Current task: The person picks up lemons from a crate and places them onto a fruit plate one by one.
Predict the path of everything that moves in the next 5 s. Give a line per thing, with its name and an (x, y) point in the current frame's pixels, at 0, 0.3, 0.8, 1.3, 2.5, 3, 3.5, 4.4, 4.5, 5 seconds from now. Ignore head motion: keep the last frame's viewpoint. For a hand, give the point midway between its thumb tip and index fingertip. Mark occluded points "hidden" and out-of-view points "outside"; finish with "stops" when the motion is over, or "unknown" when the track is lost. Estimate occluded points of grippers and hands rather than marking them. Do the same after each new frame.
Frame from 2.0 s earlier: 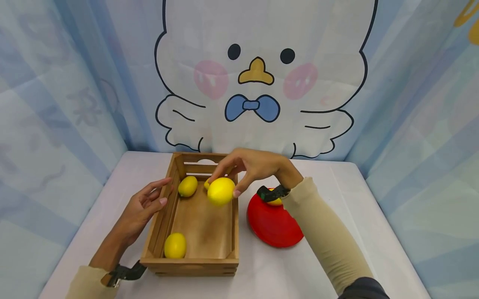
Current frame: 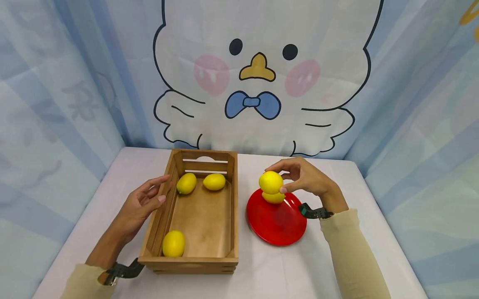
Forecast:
yellow lemon: (271, 183) (275, 183) (283, 184) (290, 187) (296, 200) (294, 200) stops
right hand: (273, 181) (277, 181) (285, 182) (293, 185) (298, 197) (295, 198) (291, 197) (292, 196) (293, 194) (292, 184)

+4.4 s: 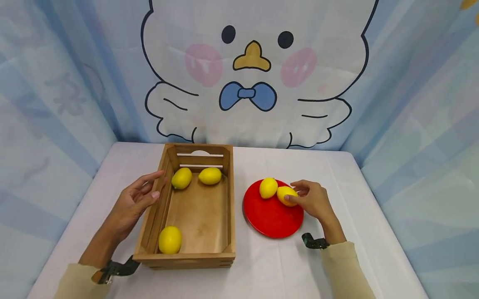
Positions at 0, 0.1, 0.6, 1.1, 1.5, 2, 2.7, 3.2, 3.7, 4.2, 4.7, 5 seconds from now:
right hand: (289, 189) (290, 188) (289, 177) (281, 168) (272, 162) (260, 156) (243, 148) (229, 146) (212, 143) (193, 145) (181, 148) (174, 154)

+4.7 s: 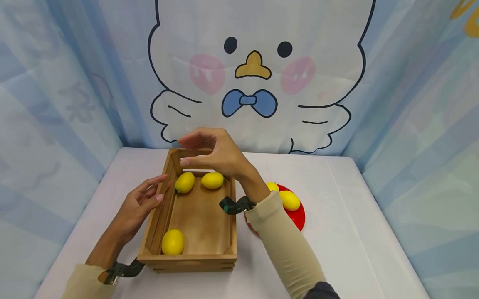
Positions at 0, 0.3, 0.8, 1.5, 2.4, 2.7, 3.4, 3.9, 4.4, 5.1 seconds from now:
yellow lemon: (173, 243) (173, 243) (173, 243) (173, 243) (173, 243) (173, 243) (173, 243) (176, 242) (184, 241) (194, 243)
right hand: (185, 152) (178, 158) (170, 167) (163, 193) (169, 222) (172, 228) (172, 236) (177, 235) (181, 237) (192, 243)

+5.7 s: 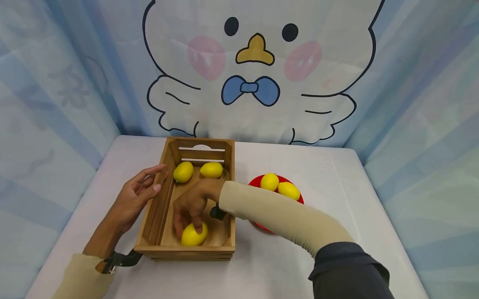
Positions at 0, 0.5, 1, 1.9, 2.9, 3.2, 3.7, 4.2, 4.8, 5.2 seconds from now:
yellow lemon: (195, 234) (191, 235) (182, 235) (176, 225) (180, 205) (186, 196) (202, 181) (229, 168) (248, 170) (253, 177)
right hand: (193, 235) (188, 235) (180, 232) (174, 222) (182, 199) (188, 192) (206, 178) (234, 164) (251, 167) (256, 175)

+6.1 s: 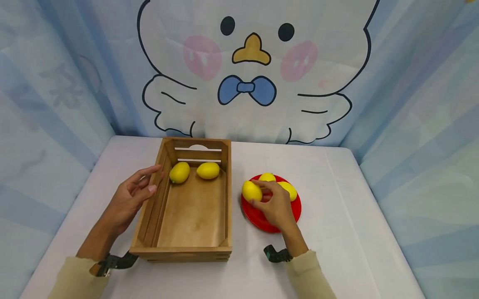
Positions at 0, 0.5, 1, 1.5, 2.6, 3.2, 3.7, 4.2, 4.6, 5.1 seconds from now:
right hand: (253, 190) (253, 191) (255, 191) (255, 191) (258, 178) (253, 167) (244, 153) (230, 137) (213, 127) (195, 118)

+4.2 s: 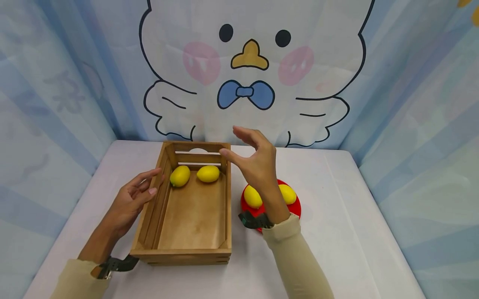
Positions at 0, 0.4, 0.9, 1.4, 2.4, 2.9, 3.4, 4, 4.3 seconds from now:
right hand: (229, 140) (212, 130) (195, 122) (182, 126) (170, 159) (172, 169) (175, 176) (178, 177) (180, 176)

